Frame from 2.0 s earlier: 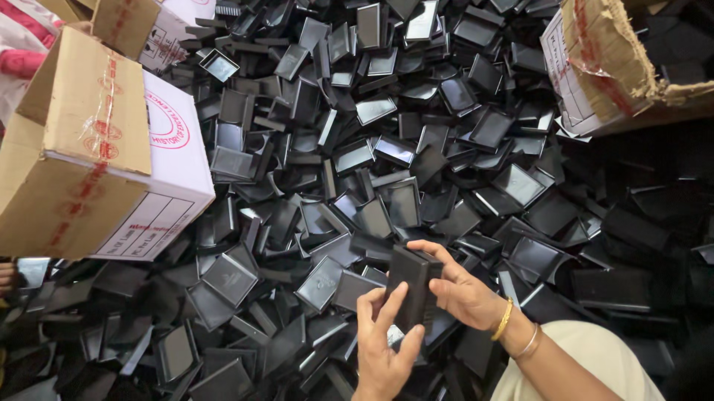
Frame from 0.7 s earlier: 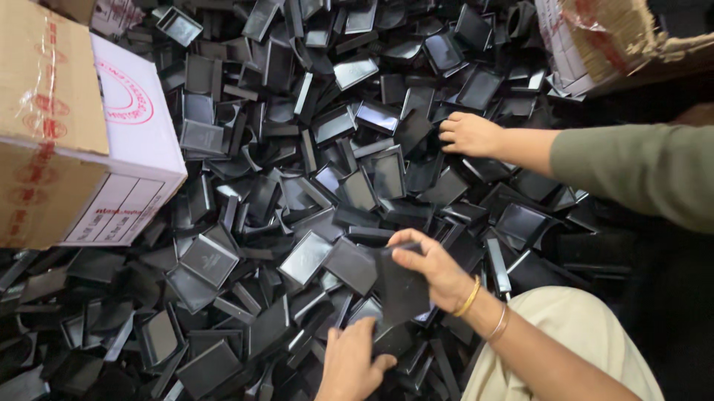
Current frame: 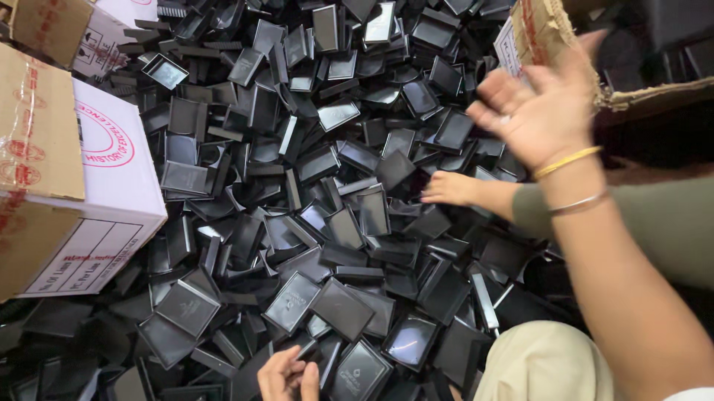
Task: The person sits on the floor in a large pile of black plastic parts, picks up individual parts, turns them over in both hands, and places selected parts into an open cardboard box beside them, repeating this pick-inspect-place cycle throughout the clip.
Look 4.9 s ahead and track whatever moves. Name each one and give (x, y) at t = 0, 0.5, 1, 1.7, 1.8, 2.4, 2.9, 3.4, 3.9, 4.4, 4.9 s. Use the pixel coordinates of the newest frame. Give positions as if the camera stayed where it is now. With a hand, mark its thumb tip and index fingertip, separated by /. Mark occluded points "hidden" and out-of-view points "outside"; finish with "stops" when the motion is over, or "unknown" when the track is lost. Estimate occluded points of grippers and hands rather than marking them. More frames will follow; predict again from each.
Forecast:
black plastic case half: hidden hidden hidden (337, 315) (314, 328) (371, 351) (376, 346) (401, 319) hidden hidden hidden
black ribbed plastic case half: hidden hidden hidden (351, 253) (359, 259) (391, 349) (387, 339) (407, 323) hidden hidden hidden
black ribbed plastic case: hidden hidden hidden hidden hidden hidden hidden hidden hidden (385, 222) (379, 301)
left hand: (312, 362)/(295, 350) (330, 369)/(321, 362) (329, 356)/(326, 348) (364, 334)/(324, 293) (333, 346)/(305, 307) (387, 361)/(354, 320) (385, 370)/(365, 316) (400, 359)/(378, 331) (369, 354)/(355, 334) (361, 260)/(342, 241) (381, 352)/(370, 302)
right hand: (561, 53)/(513, 66) (405, 213)/(389, 185) (385, 238)/(383, 209) (356, 269)/(356, 258) (360, 274)/(363, 267) (395, 325)/(375, 294) (391, 337)/(374, 315) (444, 266)/(413, 299) (521, 73)/(483, 105) (396, 240)/(392, 219) (387, 282)/(375, 254)

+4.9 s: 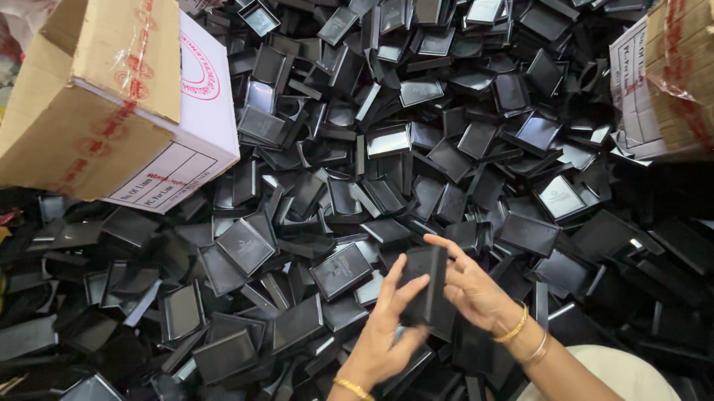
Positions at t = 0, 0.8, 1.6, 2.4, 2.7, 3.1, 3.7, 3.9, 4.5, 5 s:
left hand: (421, 333)/(422, 283) (435, 339)/(409, 277) (381, 302)/(372, 279) (357, 321)/(356, 306) (361, 310)/(357, 293) (335, 295)/(332, 281) (330, 290)/(329, 279) (333, 267)/(331, 254) (441, 346)/(452, 335) (379, 305)/(383, 290)
right hand: (438, 269)/(427, 239) (432, 270)/(427, 234) (585, 262)/(568, 246) outside (522, 256)/(515, 237) (634, 220)/(631, 189) outside outside (553, 221)/(551, 219) (548, 222)/(548, 210)

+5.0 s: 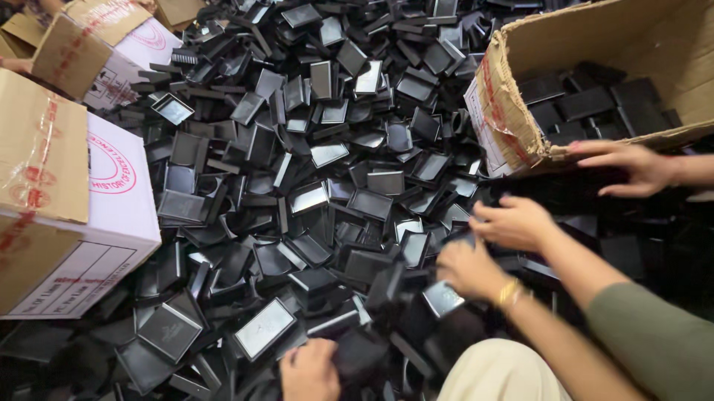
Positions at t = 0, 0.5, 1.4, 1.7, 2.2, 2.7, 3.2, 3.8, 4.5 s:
black plastic case half: (351, 354) (279, 359) (209, 351) (269, 337) (326, 342) (328, 351) (335, 297) (356, 346) (92, 376)
black ribbed plastic case half: hidden hidden hidden (379, 221) (346, 324) (338, 340) (339, 294) (361, 342) (90, 369)
left hand: (330, 364)/(331, 347) (275, 367)/(259, 349) (212, 380)/(187, 378) (252, 367)/(243, 341) (335, 356)/(311, 321) (354, 378)/(316, 332) (313, 360)/(283, 335) (362, 374)/(351, 337) (121, 399)/outside
right hand: (463, 247)/(460, 236) (365, 237)/(379, 216) (368, 241)/(393, 210) (363, 255)/(392, 199) (349, 368)/(333, 296) (349, 373)/(332, 311) (382, 283)/(363, 267) (361, 341)/(355, 310) (384, 377)/(372, 319)

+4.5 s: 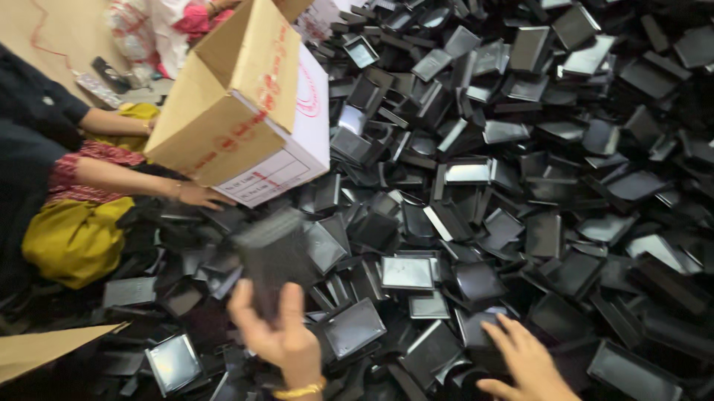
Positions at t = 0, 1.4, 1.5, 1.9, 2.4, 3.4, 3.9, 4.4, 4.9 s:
black ribbed plastic case half: hidden (431, 184) (444, 267) (461, 324) (474, 310) (491, 318) (510, 306) (474, 313) (453, 318)
black plastic case half: hidden (521, 281) (509, 287) (484, 331) (485, 305) (504, 311) (513, 310) (474, 318) (457, 324)
left hand: (291, 290)/(251, 280) (426, 192)/(423, 184) (428, 235)/(440, 228) (475, 331)/(453, 291) (492, 343)/(469, 295) (501, 354)/(485, 306) (501, 340)/(486, 296) (391, 308)/(388, 300) (435, 287)/(433, 268)
right hand: (482, 381)/(488, 320) (534, 277)/(522, 252) (522, 278)/(504, 254) (492, 307)/(471, 283) (512, 322)/(492, 280) (520, 337)/(505, 281) (538, 314)/(516, 279) (489, 314)/(489, 289) (470, 324)/(480, 290)

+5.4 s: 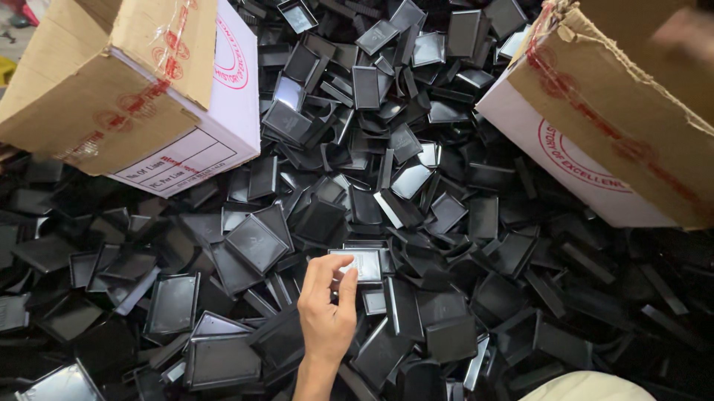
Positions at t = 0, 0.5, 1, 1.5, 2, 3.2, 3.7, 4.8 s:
torn open cardboard box: (614, 111) (586, 132) (570, 143) stops
black plastic case half: hidden hidden (265, 228) (296, 222) (407, 251) hidden hidden hidden
black ribbed plastic case half: hidden hidden hidden (360, 189) (422, 241) hidden hidden hidden
black plastic case half: hidden hidden hidden hidden hidden (366, 258) (374, 253) (483, 287)
left hand: (353, 270)/(349, 259) (357, 281)/(356, 251) (281, 243)/(256, 225) (306, 238)/(284, 214) (419, 280)/(403, 234) (295, 247)/(294, 243) (304, 280)/(291, 273) (337, 289)/(325, 283)
right hand: (593, 89)/(624, 15) (600, 167)/(603, 141) (357, 177)/(355, 156) (362, 217)/(369, 166) (426, 273)/(431, 212) unknown

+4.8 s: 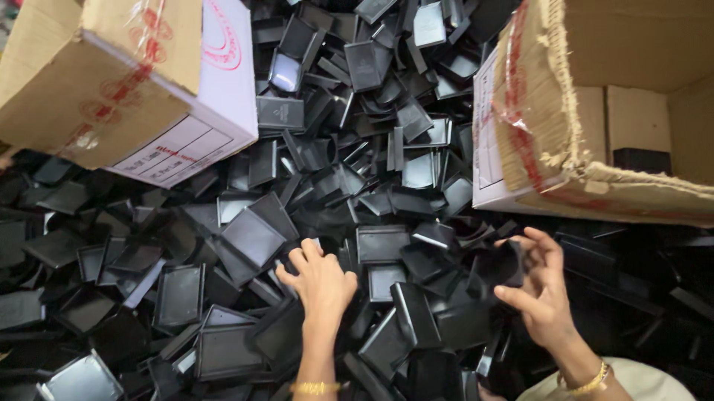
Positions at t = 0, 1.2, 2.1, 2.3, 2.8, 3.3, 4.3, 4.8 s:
black ribbed plastic case: hidden (419, 252) (424, 288) outside hidden hidden hidden hidden
black ribbed plastic case half: hidden hidden hidden hidden hidden (373, 245) (467, 287) (426, 272)
black plastic case half: hidden hidden hidden hidden hidden (405, 156) (475, 270) (462, 277)
left hand: (346, 273)/(334, 267) (423, 295)/(425, 279) (403, 278)/(400, 256) (364, 260)/(347, 231) (380, 276)/(380, 243) (379, 268)/(370, 254) (441, 308)/(477, 263) (468, 306)/(431, 247)
right hand: (497, 289)/(520, 228) (443, 301)/(421, 251) (460, 297)/(460, 272) outside (382, 177)/(377, 162) (412, 180)/(409, 175) (490, 268)/(478, 256) (473, 301)/(465, 245)

